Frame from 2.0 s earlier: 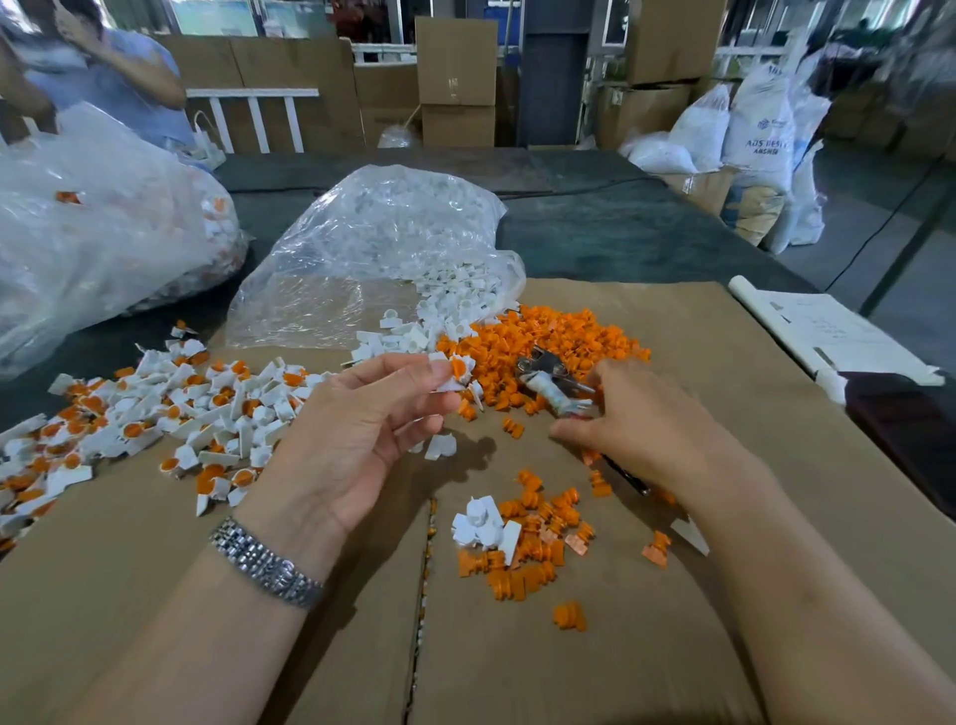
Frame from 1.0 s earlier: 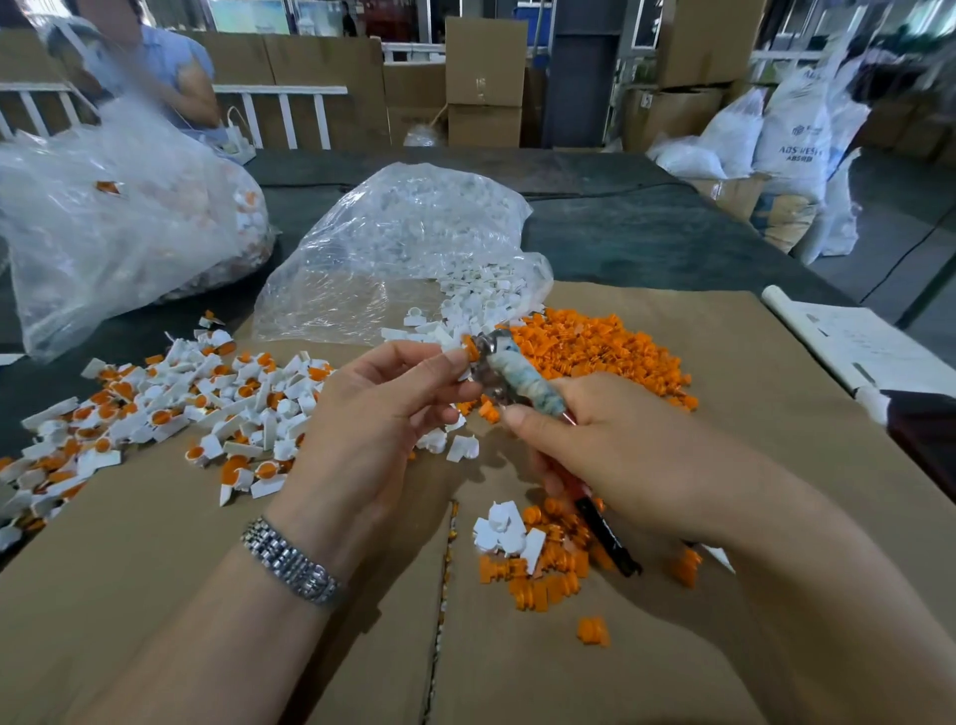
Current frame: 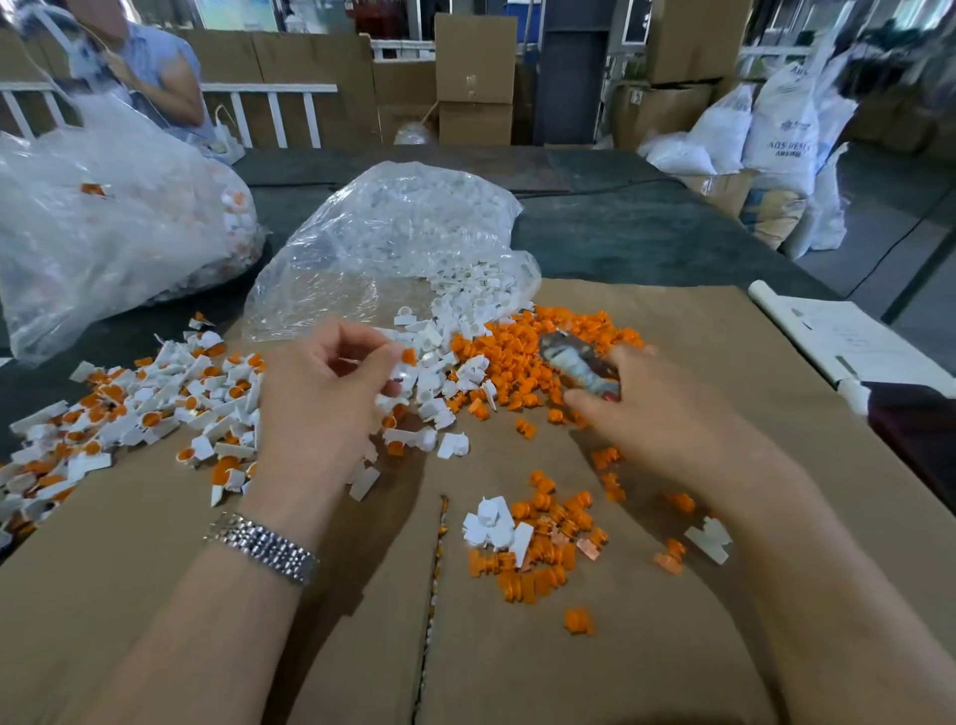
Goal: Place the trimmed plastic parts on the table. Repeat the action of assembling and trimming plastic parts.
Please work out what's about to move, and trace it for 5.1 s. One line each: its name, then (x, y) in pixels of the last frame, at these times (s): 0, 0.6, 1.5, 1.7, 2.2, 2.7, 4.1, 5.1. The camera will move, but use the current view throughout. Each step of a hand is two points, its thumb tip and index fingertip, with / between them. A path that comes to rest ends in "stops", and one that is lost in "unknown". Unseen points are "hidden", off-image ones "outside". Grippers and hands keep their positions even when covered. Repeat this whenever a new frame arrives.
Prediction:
pliers with taped neck and red-black handles: (602, 386) (625, 414) stops
small white plastic piece: hidden (454, 444) (468, 366) (463, 373) (467, 382) (467, 370) (448, 355) (453, 368)
small orange plastic insert: hidden hidden (477, 347) (476, 358) (472, 365) (476, 362) (466, 353) (465, 372)
left hand: (392, 343)/(393, 345) (484, 440)/(487, 414) (456, 379)/(466, 354) (453, 371)/(463, 359) (450, 363)/(480, 376) (458, 374)/(478, 361) (444, 364)/(475, 358) (460, 377)/(453, 382)
right hand: (561, 389)/(602, 392) (498, 418)/(510, 406) (492, 345)/(492, 345) (489, 353)/(486, 356) (477, 364)/(480, 366) (479, 355)/(482, 357) (467, 371)/(461, 338) (457, 398)/(456, 356)

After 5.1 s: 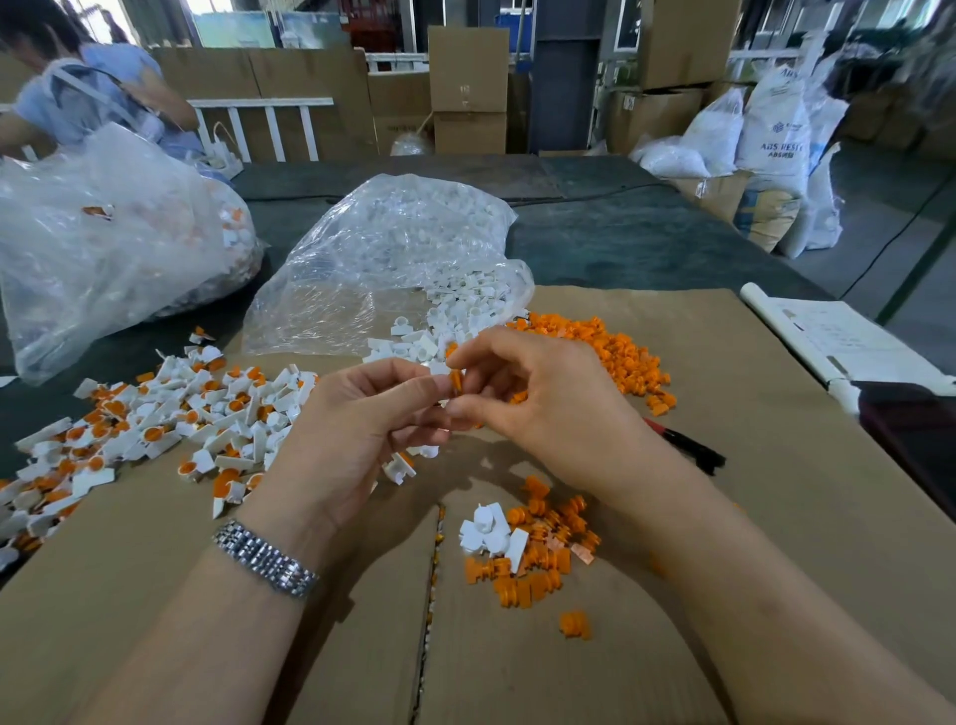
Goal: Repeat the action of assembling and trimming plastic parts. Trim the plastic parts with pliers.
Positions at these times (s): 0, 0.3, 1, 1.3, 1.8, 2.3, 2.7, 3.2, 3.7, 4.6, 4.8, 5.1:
pliers with taped neck and red-black handles: (609, 416) (582, 412) (530, 401) (512, 406) (499, 410) (553, 381) (563, 400) (558, 405) (566, 404) stops
small white plastic piece: (445, 377) (440, 371) (438, 354) (437, 360) (437, 364) (351, 362) hidden hidden hidden hidden hidden hidden
small orange plastic insert: (457, 381) (451, 371) (448, 354) (447, 356) (446, 362) (362, 365) hidden hidden hidden hidden hidden hidden
small white plastic piece: hidden hidden hidden hidden hidden hidden hidden (468, 438) (461, 388) (450, 372) (461, 381) (447, 369)
left hand: (451, 386)/(445, 391) (447, 376)/(446, 380) (446, 365)/(431, 369) (442, 368)/(427, 376) (444, 375)/(433, 385) (347, 354)/(345, 367) (454, 418)/(453, 399) (472, 434)/(474, 416) (448, 387)/(472, 377) (446, 381)/(465, 360) (450, 382)/(462, 353) (443, 371)/(458, 348)
right hand: (449, 406)/(448, 366) (560, 408)/(620, 408) (487, 406)/(521, 463) (470, 405)/(502, 456) (444, 398)/(501, 444) (516, 382)/(547, 375) (516, 406)/(562, 377) (515, 419)/(558, 358) (499, 403)/(500, 394) (474, 368)/(474, 366) (473, 373)/(482, 374) (464, 372)/(470, 357)

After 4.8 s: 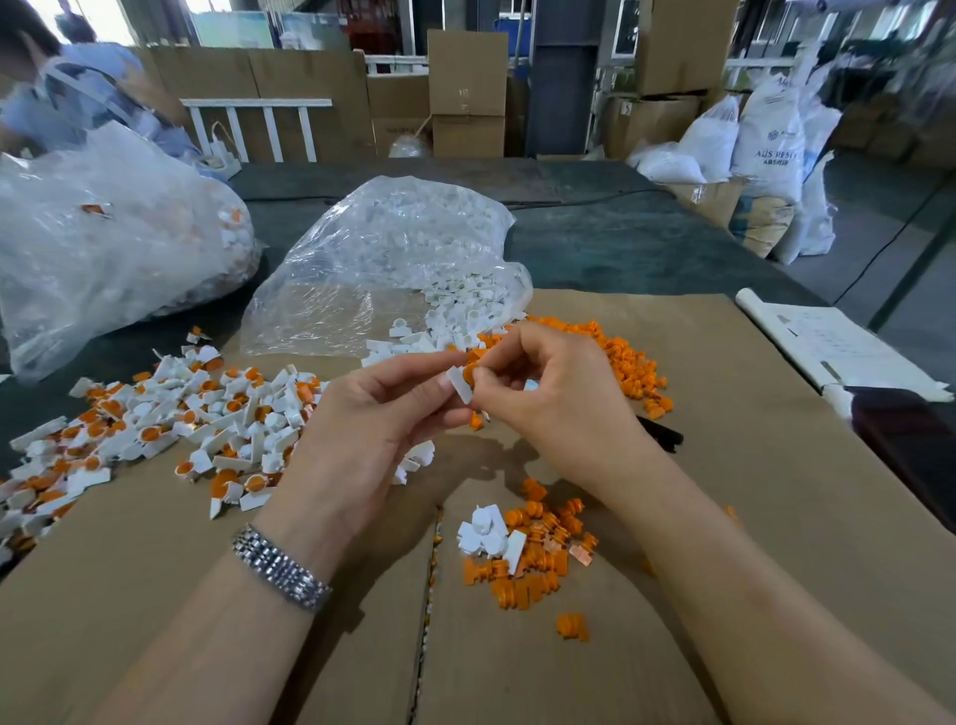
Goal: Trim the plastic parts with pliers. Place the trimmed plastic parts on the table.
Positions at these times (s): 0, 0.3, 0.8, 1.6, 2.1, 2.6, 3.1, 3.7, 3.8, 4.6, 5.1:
pliers with taped neck and red-black handles: (568, 410) (568, 410) (568, 410) (568, 410) (564, 412) (536, 395) (522, 409) (570, 362) (580, 378) (582, 398) (582, 398)
small white plastic piece: (460, 384) (446, 372) (449, 374) (444, 382) (434, 370) (425, 349) (432, 367) (396, 359) (378, 366) hidden hidden
small orange plastic insert: (469, 375) (461, 363) (466, 371) (456, 383) (445, 368) (438, 350) (444, 367) (408, 362) (388, 370) hidden hidden
small white plastic piece: hidden hidden hidden hidden hidden hidden hidden hidden hidden (429, 391) (413, 367)
left hand: (449, 384)/(462, 356) (443, 374)/(458, 352) (439, 362)/(464, 370) (447, 387)/(445, 385) (439, 373)/(435, 371) (433, 354)/(434, 356) (436, 370)/(428, 377) (396, 354)/(394, 367) (375, 357)/(373, 362) (426, 382)/(430, 385) (416, 375)/(404, 368)
right hand: (473, 376)/(481, 377) (464, 375)/(469, 360) (465, 384)/(462, 353) (465, 382)/(475, 349) (546, 425)/(587, 406) (501, 405)/(507, 437) (465, 410)/(514, 460) (522, 359)/(556, 396) (536, 375)/(579, 390) (499, 396)/(515, 373) (516, 387)/(507, 384)

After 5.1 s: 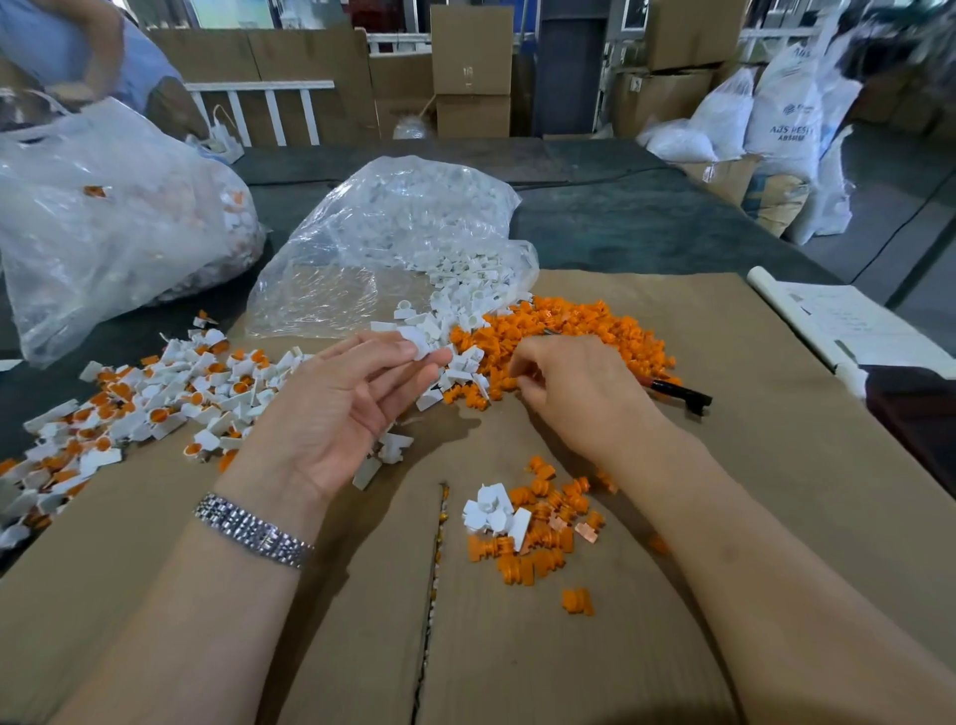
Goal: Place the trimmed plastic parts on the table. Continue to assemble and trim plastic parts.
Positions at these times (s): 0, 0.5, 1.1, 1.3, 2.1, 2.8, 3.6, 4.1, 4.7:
pliers with taped neck and red-black handles: (589, 377) (589, 377) (589, 377) (589, 377) (589, 377) (589, 377) (589, 377) (594, 358) (518, 383)
small white plastic piece: (417, 345) (449, 342) (459, 351) (445, 333) (453, 341) (443, 350) (442, 353) (422, 342) (415, 332)
small orange plastic insert: hidden (473, 334) (463, 335) (462, 336) (471, 339) (459, 355) (458, 359) (437, 345) (428, 332)
left hand: (420, 353)/(408, 346) (451, 364)/(449, 344) (472, 374)/(461, 354) (450, 363)/(437, 336) (459, 364)/(462, 332) (448, 370)/(443, 358) (456, 370)/(447, 358) (437, 353)/(431, 344) (425, 343)/(419, 338)
right hand: (522, 367)/(513, 364) (488, 334)/(483, 318) (477, 349)/(472, 339) (471, 361)/(461, 313) (481, 352)/(468, 319) (472, 366)/(456, 337) (475, 367)/(461, 329) (576, 369)/(605, 380) (478, 396)/(497, 434)

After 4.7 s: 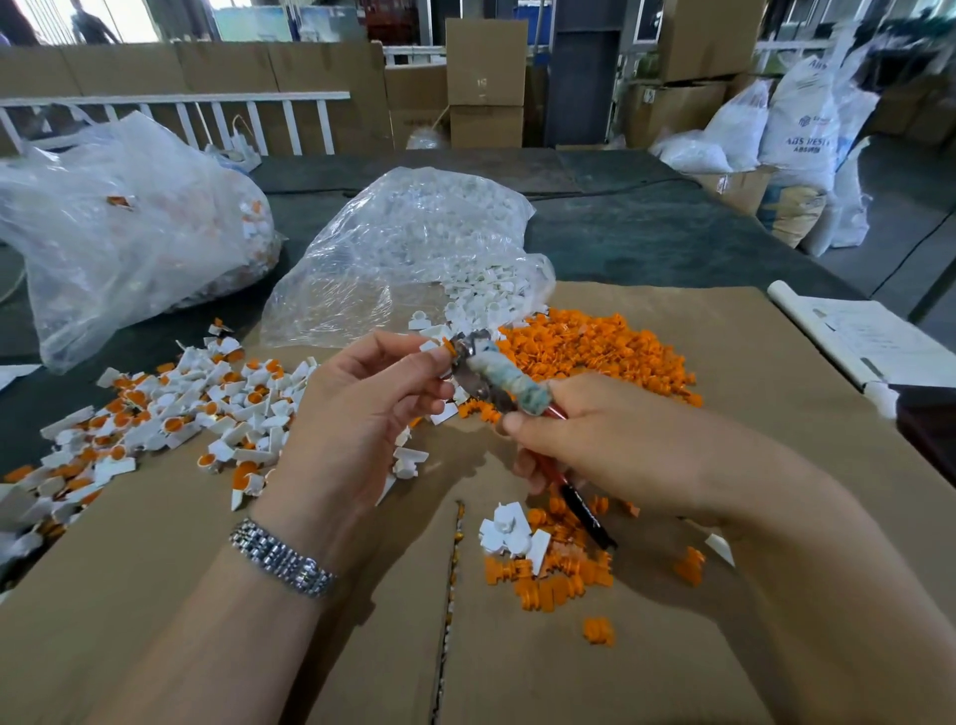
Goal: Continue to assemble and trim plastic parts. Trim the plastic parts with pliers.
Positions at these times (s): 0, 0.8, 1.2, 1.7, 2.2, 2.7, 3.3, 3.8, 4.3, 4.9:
pliers with taped neck and red-black handles: (539, 402) (578, 359) (598, 392) (598, 396) (607, 392) stops
small white plastic piece: (433, 347) (399, 346) hidden hidden hidden hidden hidden hidden hidden hidden
small orange plastic insert: (447, 347) (410, 348) hidden hidden hidden hidden hidden hidden hidden hidden
small white plastic piece: hidden hidden hidden hidden hidden hidden hidden (487, 344) (518, 362) (504, 360)
left hand: (443, 357)/(437, 352) (391, 338)/(401, 337) (448, 406)/(429, 409) (422, 419)/(426, 423) (360, 403)/(380, 436) (426, 396)/(432, 381) (454, 405)/(448, 393) (478, 352)/(490, 335) (514, 385)/(513, 355) (496, 356)/(518, 356)
right hand: (497, 413)/(516, 453) (526, 351)/(568, 385) (560, 395)/(611, 372) (560, 398)/(609, 368) (548, 382)/(574, 347) (543, 408)/(538, 398) (544, 380)/(538, 374) (549, 350)/(547, 333) (542, 335)/(539, 329) (522, 352)/(522, 348)

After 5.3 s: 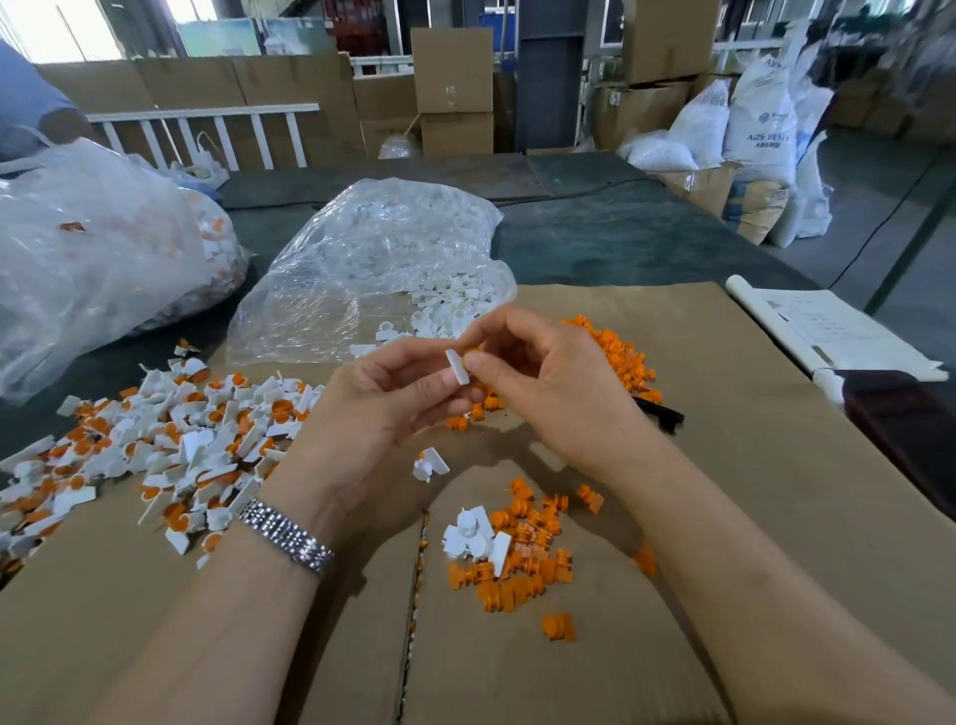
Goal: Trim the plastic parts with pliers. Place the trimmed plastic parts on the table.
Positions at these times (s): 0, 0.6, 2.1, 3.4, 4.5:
pliers with taped neck and red-black handles: (562, 389) (562, 389) (534, 370) (574, 360) (558, 391)
small white plastic piece: (457, 366) (452, 372) (419, 350) hidden hidden
small orange plastic insert: (469, 359) (469, 366) (429, 342) hidden hidden
left hand: (453, 380)/(465, 351) (451, 379)/(467, 359) (424, 341)/(422, 340) (316, 359)/(316, 353) (427, 362)/(438, 361)
right hand: (470, 361)/(462, 351) (471, 379)/(466, 355) (500, 386)/(499, 414) (532, 359)/(565, 364) (553, 410)/(530, 399)

